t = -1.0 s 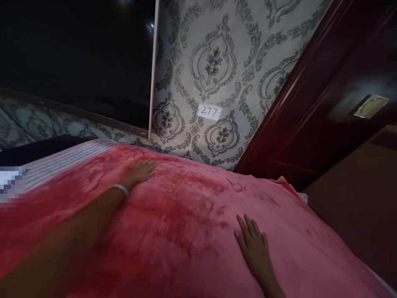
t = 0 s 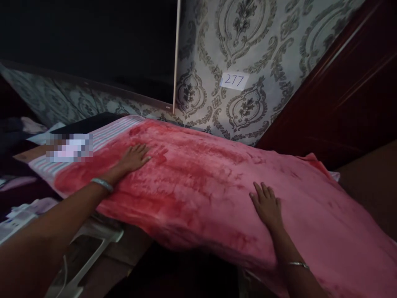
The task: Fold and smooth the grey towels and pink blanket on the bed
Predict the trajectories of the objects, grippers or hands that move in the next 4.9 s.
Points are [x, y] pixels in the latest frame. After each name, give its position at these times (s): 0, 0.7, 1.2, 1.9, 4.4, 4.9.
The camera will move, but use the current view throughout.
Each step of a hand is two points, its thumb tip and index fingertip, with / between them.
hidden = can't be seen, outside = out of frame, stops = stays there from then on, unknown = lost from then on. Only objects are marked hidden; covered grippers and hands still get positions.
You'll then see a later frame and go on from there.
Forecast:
pink fleece blanket: [220, 189] [224, 199] [216, 192] [216, 188] [212, 187] [214, 180]
left hand: [151, 159]/[151, 149] [200, 218]/[201, 198] [110, 189]/[112, 175] [143, 168]/[144, 157] [208, 152]/[208, 143] [220, 156]/[221, 149]
right hand: [253, 193]/[254, 183] [253, 194]/[254, 184] [253, 194]/[253, 185] [252, 195]/[252, 185] [256, 174]/[256, 169] [242, 168]/[243, 161]

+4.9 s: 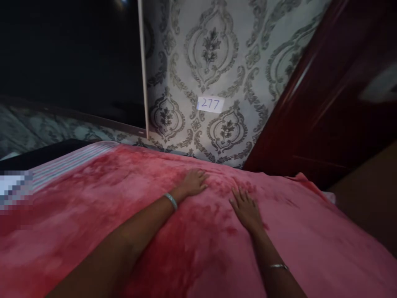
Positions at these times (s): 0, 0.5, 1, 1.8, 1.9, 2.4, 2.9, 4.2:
pink fleece blanket: [202, 219] [199, 217] [197, 225] [207, 235] [210, 233] [208, 247] [206, 251] [192, 235]
left hand: [206, 186]/[207, 177] [132, 158]/[129, 153] [135, 153]/[132, 151] [190, 230]/[195, 210] [211, 255]/[215, 228] outside outside/[202, 273] [154, 235]/[157, 211]
right hand: [233, 200]/[233, 190] [235, 203]/[235, 192] [234, 201]/[235, 191] [229, 224]/[229, 209] [228, 237]/[229, 218] [229, 243]/[230, 222] [229, 243]/[230, 222] [174, 239]/[180, 216]

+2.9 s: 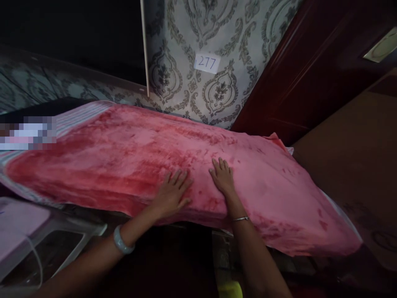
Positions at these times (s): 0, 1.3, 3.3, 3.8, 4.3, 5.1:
pink fleece blanket: [195, 170] [186, 165] hidden [189, 167] stops
left hand: [190, 199]/[193, 181] [160, 164]/[160, 153] unknown
right hand: [211, 170]/[213, 160] [174, 165]/[178, 155] [195, 166]/[196, 156] [196, 167]/[197, 157] stops

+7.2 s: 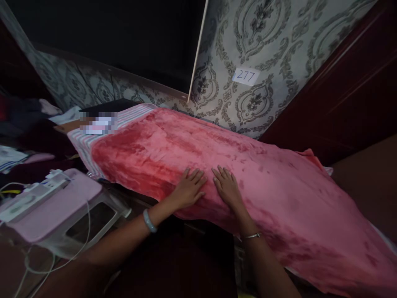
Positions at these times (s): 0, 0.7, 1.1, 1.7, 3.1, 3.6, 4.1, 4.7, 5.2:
left hand: [203, 192]/[206, 178] [125, 153]/[123, 145] [180, 169]/[181, 160] [208, 181]/[208, 170] [208, 182]/[208, 169] [221, 174]/[221, 165] unknown
right hand: [215, 179]/[212, 170] [215, 180]/[212, 171] [217, 176]/[215, 167] [227, 173]/[220, 164] [233, 179]/[229, 170] [275, 184]/[261, 176] [281, 186]/[269, 177] [311, 196]/[297, 190] [314, 199]/[300, 191]

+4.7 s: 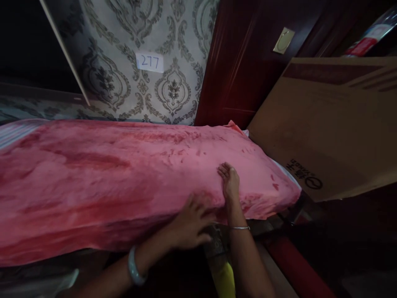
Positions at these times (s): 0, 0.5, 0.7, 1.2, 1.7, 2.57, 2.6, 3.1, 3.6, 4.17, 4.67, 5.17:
pink fleece blanket: [149, 172] [150, 171] [152, 171] [159, 175] [159, 175] [162, 180] [161, 180] [158, 181] [160, 181] [160, 179] [157, 182] [161, 179]
left hand: [207, 239]/[214, 218] [196, 193]/[197, 178] [217, 247]/[228, 232] [132, 184]/[130, 172] [179, 239]/[187, 216] [134, 212]/[133, 193] [140, 218]/[140, 196] [66, 202]/[74, 186] [112, 219]/[111, 199] [146, 191]/[144, 178] [164, 181]/[171, 173] [138, 169]/[139, 157]
right hand: [233, 167]/[226, 165] [236, 167]/[228, 165] [236, 167]/[228, 165] [235, 169]/[227, 167] [234, 170]/[226, 169] [232, 172]/[226, 171] [232, 172]/[226, 171] [228, 174]/[224, 169] [223, 177]/[220, 175] [232, 170]/[224, 169] [227, 171]/[222, 169] [217, 170]/[215, 168]

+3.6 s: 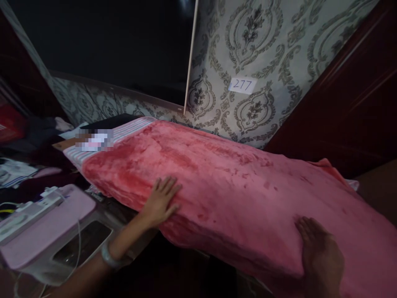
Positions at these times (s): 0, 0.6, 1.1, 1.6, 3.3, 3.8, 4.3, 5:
pink fleece blanket: [223, 192] [222, 190] [223, 192] [220, 189] hidden hidden [217, 177] [215, 176]
left hand: [179, 204]/[181, 187] [207, 194]/[207, 181] [233, 196]/[238, 189] [204, 170]/[206, 160] unknown
right hand: [305, 227]/[297, 221] [330, 228]/[310, 218] [319, 225]/[304, 216] [297, 214]/[293, 209] [216, 174]/[218, 166] [217, 174]/[217, 166] [216, 171]/[217, 162] [217, 167]/[220, 158]

